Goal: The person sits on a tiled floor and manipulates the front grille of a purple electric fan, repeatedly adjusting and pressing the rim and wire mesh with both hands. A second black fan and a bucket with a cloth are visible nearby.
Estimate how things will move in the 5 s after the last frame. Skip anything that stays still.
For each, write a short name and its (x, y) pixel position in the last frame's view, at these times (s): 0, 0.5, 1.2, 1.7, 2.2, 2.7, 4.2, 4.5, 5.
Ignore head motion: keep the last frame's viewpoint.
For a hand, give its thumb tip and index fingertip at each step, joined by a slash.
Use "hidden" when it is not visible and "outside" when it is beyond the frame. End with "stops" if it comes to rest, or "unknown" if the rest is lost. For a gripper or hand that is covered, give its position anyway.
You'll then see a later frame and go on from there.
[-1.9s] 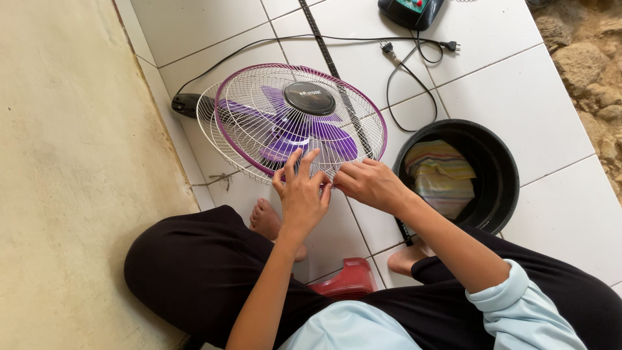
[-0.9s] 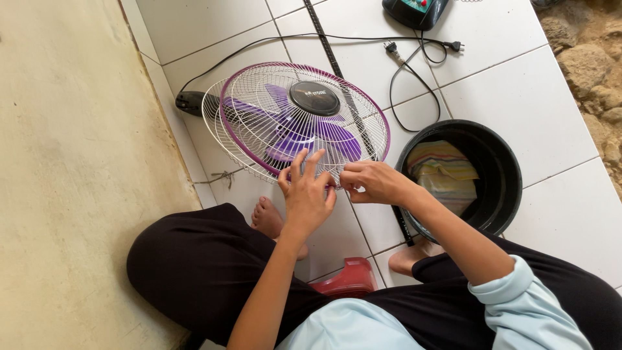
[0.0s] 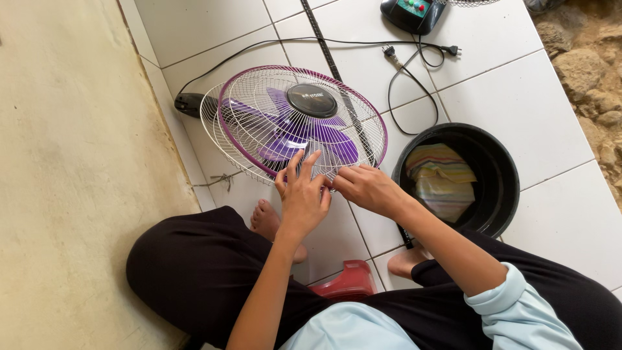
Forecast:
left hand: (327, 192)/(326, 190) (328, 194)/(327, 191) (325, 182)/(325, 182) (327, 182)/(325, 180) (327, 185)/(327, 185) (335, 185)/(331, 183) stops
right hand: (339, 190)/(339, 183) (345, 191)/(346, 186) (343, 186)/(346, 175) (345, 185)/(348, 177) (342, 185)/(343, 177) (344, 183)/(345, 179) (348, 187)/(348, 181) (352, 189)/(353, 182) (352, 189)/(357, 184)

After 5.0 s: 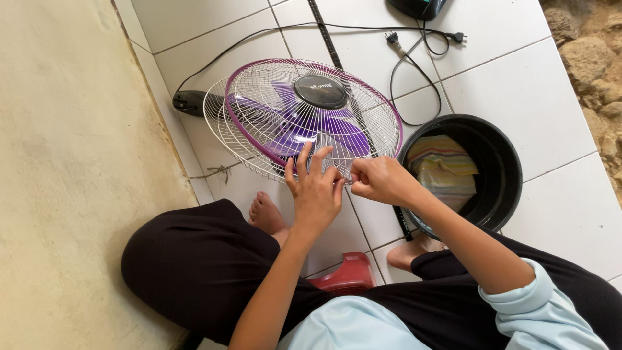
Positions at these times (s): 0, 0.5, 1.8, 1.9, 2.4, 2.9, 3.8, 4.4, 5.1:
right hand: (356, 185)/(361, 180) (353, 180)/(358, 175) (346, 179)/(350, 175) (350, 178)/(352, 174) (357, 171)/(355, 168) (349, 182)/(352, 176) (356, 184)/(360, 178) (353, 182)/(356, 175) (352, 183)/(356, 176)

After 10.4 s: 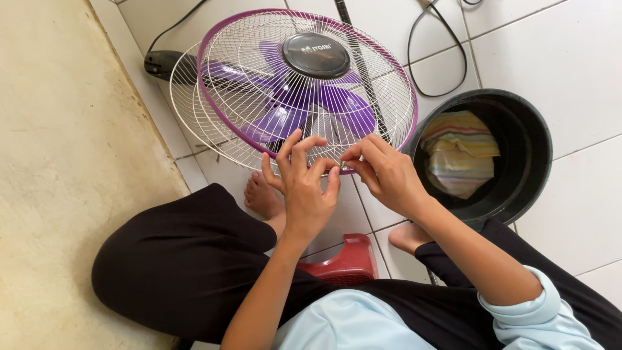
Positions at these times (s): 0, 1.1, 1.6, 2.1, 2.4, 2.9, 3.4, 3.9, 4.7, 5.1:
left hand: (339, 169)/(336, 175) (334, 170)/(333, 168) (343, 170)/(332, 157) (334, 171)/(327, 161) (333, 171)/(327, 158) (336, 184)/(329, 180) (356, 192)/(342, 165) (370, 206)/(348, 167) (367, 214)/(351, 165) (360, 213)/(350, 162)
right hand: (351, 163)/(348, 156) (351, 162)/(352, 158) (358, 159)/(359, 158) (359, 171)/(345, 164) (358, 174)/(345, 167) (352, 165)/(346, 164) (349, 167)/(352, 159) (362, 163)/(351, 157) stops

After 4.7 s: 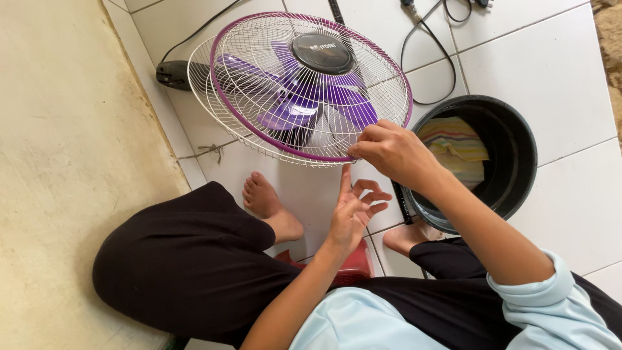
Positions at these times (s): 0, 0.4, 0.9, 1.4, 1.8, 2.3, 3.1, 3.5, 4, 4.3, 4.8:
white wire front fan grille with black badge: (315, 73) (312, 72) (315, 71) (318, 70) (316, 70) (315, 70) (315, 72) (322, 77) (333, 80) (333, 79) (331, 74)
purple plastic fan rim ring: (311, 87) (309, 86) (310, 86) (315, 84) (313, 86) (312, 84) (317, 85) (325, 93) (336, 100) (334, 99) (330, 93)
left hand: (364, 206)/(348, 160) (356, 205)/(347, 156) (355, 202)/(349, 156) (356, 207)/(349, 155) (354, 204)/(344, 156) (353, 205)/(345, 158) (342, 195)/(343, 178) (334, 168)/(327, 163) (334, 168)/(327, 168) (341, 166)/(336, 159) (339, 161)/(335, 157)
right hand: (361, 155)/(352, 152) (359, 155)/(347, 150) (360, 155)/(345, 147) (359, 159)/(351, 150) (363, 156)/(349, 143) (369, 158)/(359, 151) (355, 156)/(356, 150) (351, 165)/(358, 160) (361, 162)/(368, 158) (357, 165)/(359, 160) (347, 163)/(349, 158)

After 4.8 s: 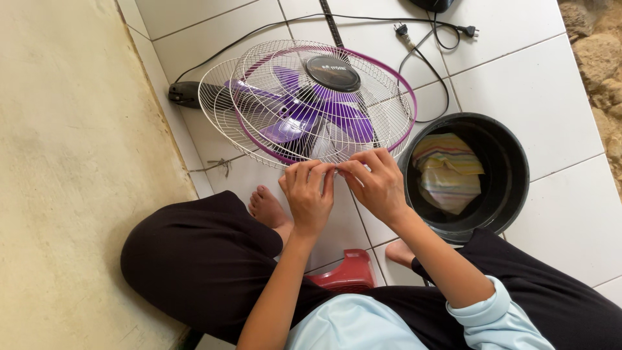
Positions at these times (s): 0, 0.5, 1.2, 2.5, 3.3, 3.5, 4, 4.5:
left hand: (334, 169)/(330, 165) (331, 165)/(334, 155) (350, 161)/(352, 158) (352, 168)/(345, 164) stops
right hand: (341, 170)/(342, 165) (343, 169)/(341, 165) (360, 162)/(361, 158) (353, 164)/(358, 158) (355, 162)/(358, 157) (354, 165)/(355, 159) (355, 169)/(357, 163) (361, 168)/(361, 163)

